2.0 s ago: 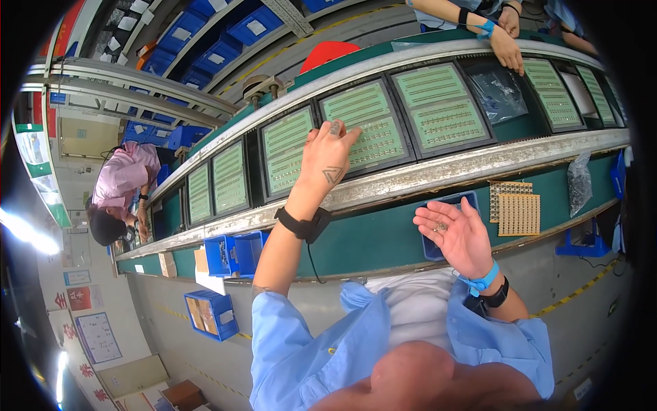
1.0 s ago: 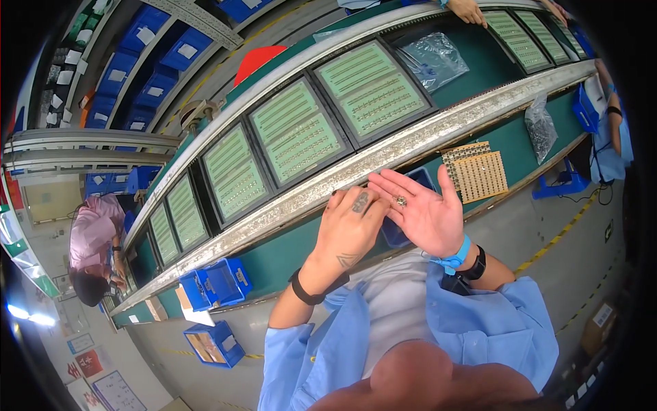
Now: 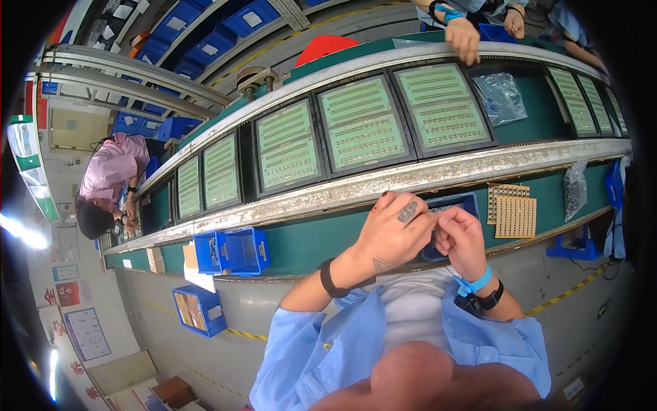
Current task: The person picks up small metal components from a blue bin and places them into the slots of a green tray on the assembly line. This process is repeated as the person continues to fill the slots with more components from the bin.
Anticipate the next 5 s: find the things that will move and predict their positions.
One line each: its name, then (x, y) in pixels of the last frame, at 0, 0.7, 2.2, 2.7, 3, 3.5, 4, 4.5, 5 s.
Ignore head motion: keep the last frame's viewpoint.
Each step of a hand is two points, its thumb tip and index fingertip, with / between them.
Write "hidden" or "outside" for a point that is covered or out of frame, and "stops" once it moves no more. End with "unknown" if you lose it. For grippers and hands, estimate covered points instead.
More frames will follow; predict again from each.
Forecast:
left hand: (427, 226)/(434, 218) (419, 227)/(426, 223) (348, 132)/(346, 130) (425, 222)/(433, 215) (424, 224)/(428, 217) (421, 223)/(423, 216) (417, 230)/(424, 226) (342, 131)/(341, 129) (346, 130)/(345, 128)
right hand: (438, 219)/(434, 221) (432, 220)/(428, 221) (461, 211)/(434, 206) (477, 202)/(428, 199) (474, 205)/(428, 199) (430, 226)/(421, 225) (428, 227)/(425, 231) (441, 221)/(428, 209) (441, 222)/(428, 212)

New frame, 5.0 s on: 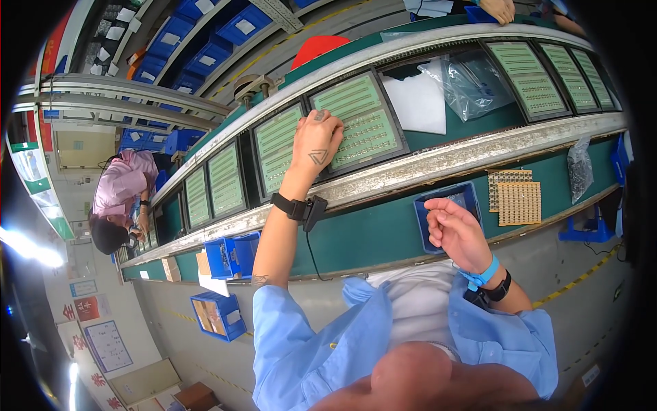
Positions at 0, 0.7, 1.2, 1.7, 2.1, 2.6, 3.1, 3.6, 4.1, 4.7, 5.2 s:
left hand: (340, 130)/(339, 128) (370, 157)/(372, 152) (421, 217)/(429, 209) (419, 219)/(425, 208) (421, 224)/(427, 216) (422, 226)/(426, 217) (421, 227)/(426, 220) (345, 147)/(342, 145) (338, 130)/(336, 130) (335, 129)/(336, 127) (333, 126)/(331, 125)
right hand: (440, 214)/(426, 204) (469, 189)/(425, 191) (481, 188)/(427, 186) (440, 211)/(420, 206) (433, 217)/(424, 214) (433, 215)/(427, 215) (433, 215)/(432, 223) (430, 218)/(417, 211) (432, 219)/(419, 212) stops

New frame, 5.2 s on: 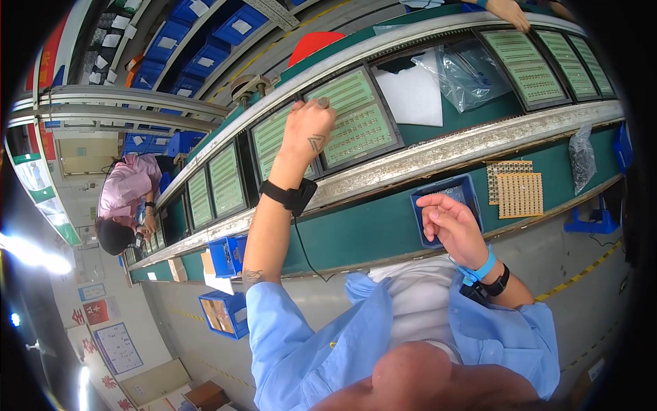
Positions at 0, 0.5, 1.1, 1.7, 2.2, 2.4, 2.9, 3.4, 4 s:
left hand: (329, 123)/(328, 122) (434, 218)/(437, 211) (419, 209)/(426, 201) (413, 205)/(415, 199) (409, 214)/(413, 211) (359, 161)/(359, 158) (332, 126)/(331, 125) (337, 136)/(338, 133) (421, 212)/(427, 205)
right hand: (434, 211)/(419, 202) (464, 184)/(426, 184) (451, 191)/(420, 184) (426, 208)/(414, 207) (426, 211)/(419, 212) (435, 205)/(422, 201) (449, 200)/(430, 196) (457, 190)/(422, 190) (461, 188)/(418, 187)

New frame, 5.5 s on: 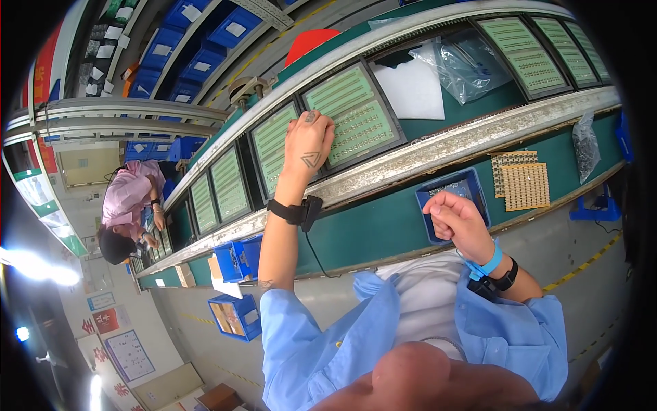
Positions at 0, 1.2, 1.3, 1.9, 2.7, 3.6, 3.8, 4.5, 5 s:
left hand: (330, 128)/(329, 127) (403, 202)/(409, 193) (408, 205)/(415, 196) (429, 210)/(434, 202) (421, 205)/(422, 196) (327, 138)/(323, 138) (322, 129)/(318, 129) (322, 129)/(321, 126) (421, 209)/(431, 200)
right hand: (432, 207)/(427, 213) (464, 174)/(421, 177) (464, 175)/(420, 177) (461, 181)/(419, 182) (446, 191)/(416, 192) (430, 205)/(425, 207) (430, 205)/(425, 208) (452, 186)/(428, 191) (477, 170)/(422, 175)

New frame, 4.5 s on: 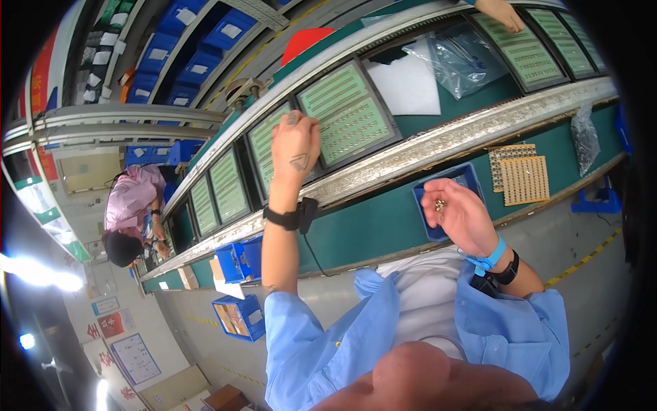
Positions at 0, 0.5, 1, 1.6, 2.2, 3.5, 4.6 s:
left hand: (318, 129)/(317, 126) (418, 206)/(428, 197) (421, 200)/(426, 191) (412, 212)/(422, 206) (320, 129)/(317, 128) (320, 129)/(318, 128) (421, 201)/(430, 197)
right hand: (448, 182)/(424, 188) (473, 165)/(418, 171) (444, 181)/(413, 182) (432, 207)/(427, 208) (456, 184)/(440, 187) (455, 182)/(434, 184) (434, 174)/(409, 180)

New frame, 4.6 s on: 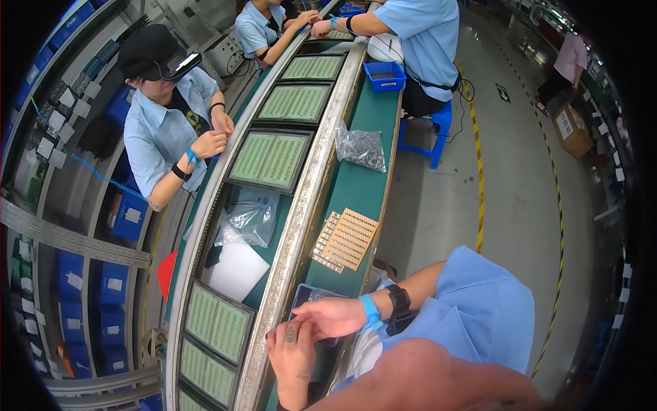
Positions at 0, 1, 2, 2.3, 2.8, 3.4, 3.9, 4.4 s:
handful of small metal components: hidden hidden (320, 315) (317, 316) (318, 319) (307, 314) hidden hidden
left hand: (304, 332)/(306, 325) (300, 338)/(297, 335) (216, 343)/(215, 344) (216, 342)/(214, 342) (219, 350)/(217, 348) (320, 330)/(320, 321) (305, 334)/(300, 329) (291, 345)/(287, 342)
right hand: (294, 310)/(286, 329) (304, 325)/(303, 331) (313, 298)/(305, 308) (312, 299)/(302, 311) (312, 299)/(302, 315) (312, 279)/(290, 307) (305, 315)/(295, 325) (301, 337)/(305, 338)

